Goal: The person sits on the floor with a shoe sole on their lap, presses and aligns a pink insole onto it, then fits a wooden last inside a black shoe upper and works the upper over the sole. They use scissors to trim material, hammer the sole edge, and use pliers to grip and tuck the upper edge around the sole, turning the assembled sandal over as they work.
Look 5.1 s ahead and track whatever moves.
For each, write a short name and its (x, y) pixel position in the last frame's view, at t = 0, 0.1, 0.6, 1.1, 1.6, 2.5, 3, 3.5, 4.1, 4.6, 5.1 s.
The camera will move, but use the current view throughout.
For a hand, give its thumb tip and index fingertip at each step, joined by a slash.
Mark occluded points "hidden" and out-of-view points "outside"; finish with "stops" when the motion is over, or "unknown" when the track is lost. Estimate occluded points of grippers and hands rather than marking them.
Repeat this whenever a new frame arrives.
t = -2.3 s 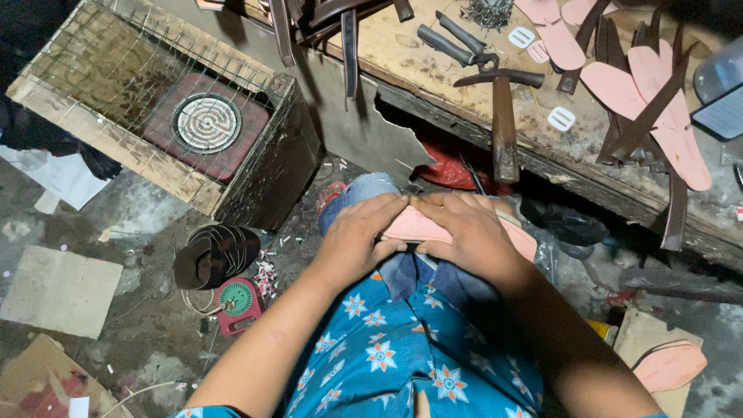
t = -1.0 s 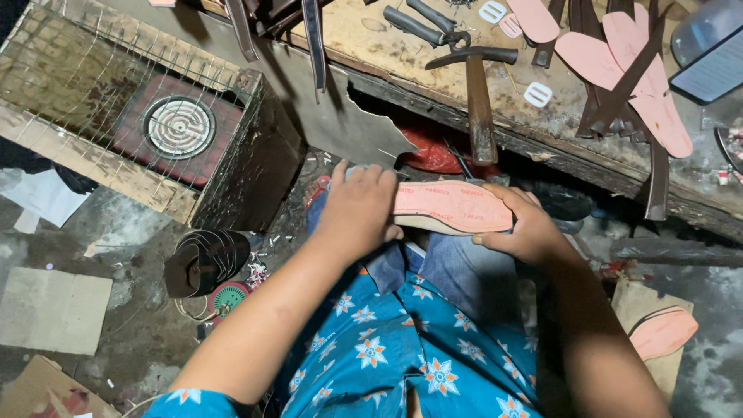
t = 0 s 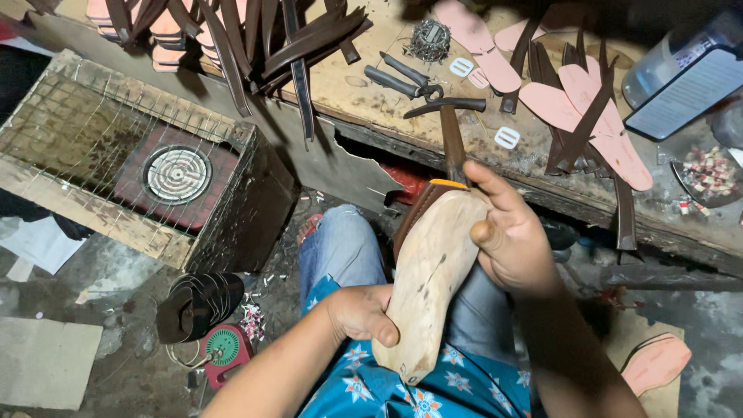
wooden shoe last with pink insole: (432, 279) (428, 279) (424, 285) (424, 293) (434, 281) (415, 248) (413, 241) (414, 244) (412, 250) (418, 249) (412, 242)
left hand: (389, 339)/(436, 319) (385, 342)/(433, 323) (385, 353)/(434, 344) (381, 355)/(431, 351) (395, 337)/(429, 302) (388, 236)/(386, 231) (374, 259)/(362, 208) (373, 266)/(369, 223) (371, 278)/(365, 236) (373, 272)/(368, 231) (371, 267)/(365, 229)
right hand: (486, 231)/(470, 173) (474, 234)/(475, 187) (466, 258)/(475, 192) (461, 258)/(456, 204) (500, 267)/(505, 226) (418, 271)/(423, 224) (410, 257)/(409, 219) (413, 263)/(413, 222) (407, 272)/(408, 230) (421, 135)/(427, 128) (408, 131)/(415, 109)

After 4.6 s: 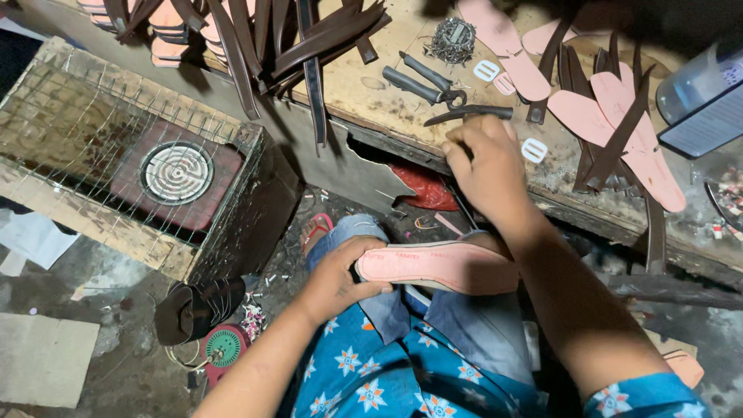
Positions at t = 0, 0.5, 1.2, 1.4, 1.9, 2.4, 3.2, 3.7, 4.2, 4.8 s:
round magnet covered in nails: (453, 39) (453, 39) (453, 39) (453, 39) (453, 39) (446, 55) stops
right hand: (445, 148)/(451, 140) (428, 140)/(437, 116) (488, 89)/(493, 83) (483, 95)/(487, 86) (455, 69)/(482, 43) (455, 71)/(460, 68) (507, 79)/(506, 73) (506, 78)/(503, 74) (497, 90)/(499, 81) (465, 76)/(476, 67)

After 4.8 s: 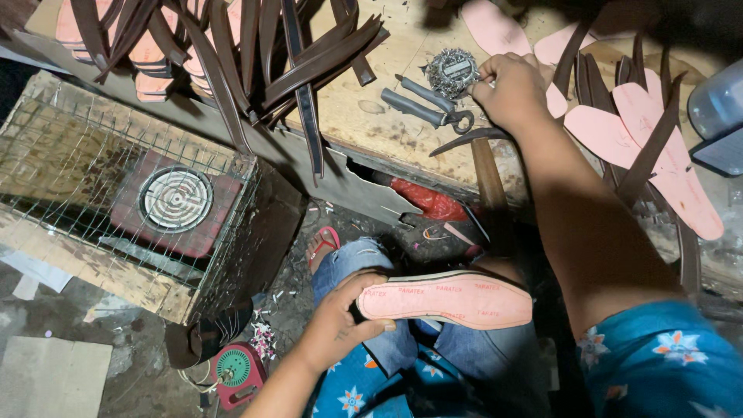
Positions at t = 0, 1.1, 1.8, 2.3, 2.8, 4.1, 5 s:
white plastic buckle: (493, 88) (493, 88) (507, 102) (515, 97) (524, 92) hidden hidden
right hand: (471, 89)/(483, 79) (509, 96)/(509, 90) (511, 87)/(506, 77) (499, 106)/(504, 95) (512, 102)/(513, 93) (509, 103)/(493, 101) (503, 92)/(499, 88)

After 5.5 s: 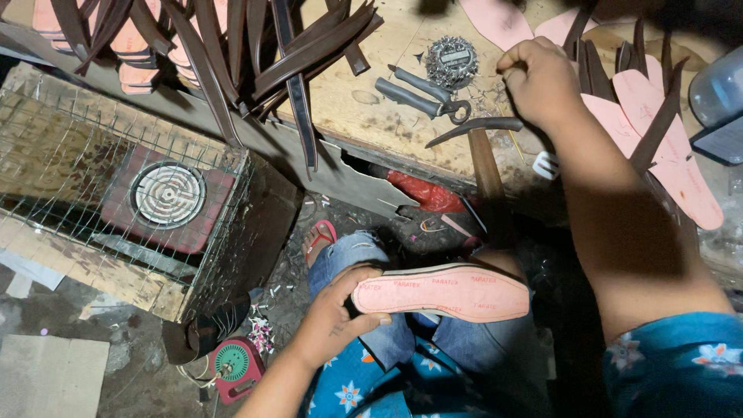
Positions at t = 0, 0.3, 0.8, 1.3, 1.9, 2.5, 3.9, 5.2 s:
right hand: (509, 73)/(503, 68) (492, 82)/(492, 74) (465, 89)/(459, 27) (464, 90)/(432, 37) (465, 45)/(499, 49) (464, 94)/(486, 47) (493, 84)/(493, 75) (509, 81)/(507, 75)

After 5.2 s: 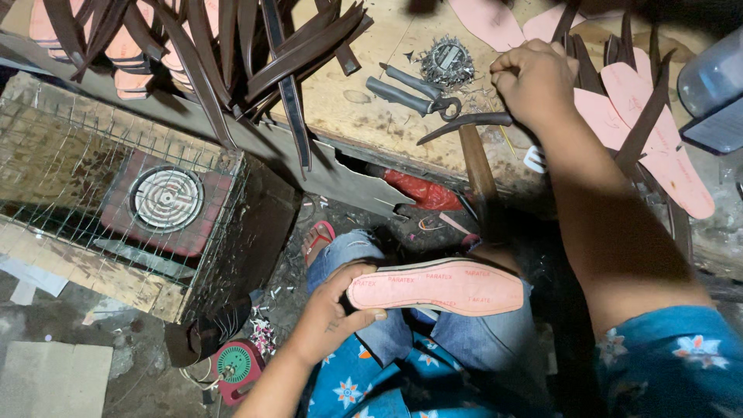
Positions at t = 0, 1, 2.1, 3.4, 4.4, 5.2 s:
wooden shoe last with pink insole: (435, 288) (435, 285) hidden (435, 300) stops
right hand: (499, 77)/(497, 72) (485, 75)/(484, 76) (515, 60)/(525, 57) (368, 301)/(368, 293) (353, 328)/(345, 315) (353, 310)/(356, 303)

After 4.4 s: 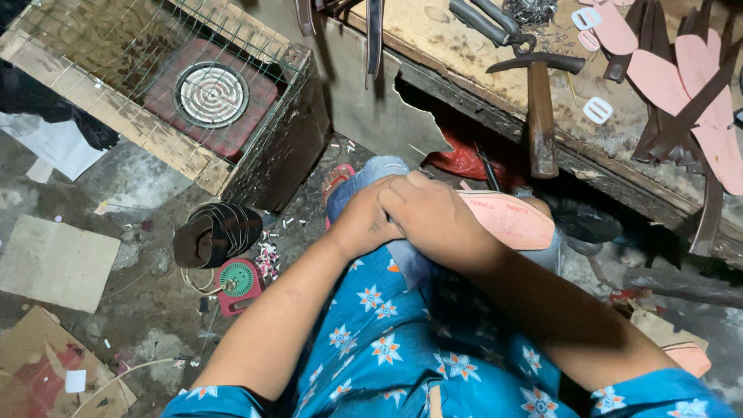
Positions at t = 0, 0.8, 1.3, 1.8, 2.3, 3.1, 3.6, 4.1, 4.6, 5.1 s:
wooden shoe last with pink insole: (469, 217) (476, 216) (476, 213) (472, 215) (470, 210) (475, 216) (473, 213) (485, 209) (449, 235) (415, 235)
wooden-handled hammer: (540, 107) (540, 107) (540, 107) (538, 104) (495, 186) (450, 235) (497, 222) (566, 115) (572, 116) (572, 116)
left hand: (414, 230)/(415, 194) (419, 228)/(421, 188) (419, 229)/(420, 192) (420, 230)/(419, 184) (418, 228)/(421, 183) (416, 229)/(419, 185) (421, 227)/(420, 188) (464, 215)/(502, 175) (426, 270)/(452, 242) (399, 178)/(426, 163)
right hand: (396, 223)/(392, 208) (400, 205)/(406, 198) (400, 206)/(405, 199) (515, 147)/(556, 112) (494, 232)/(500, 213) (453, 265)/(460, 243) (487, 249)/(498, 218) (564, 159)/(592, 129) (568, 163)/(537, 142) (455, 205)/(462, 174)

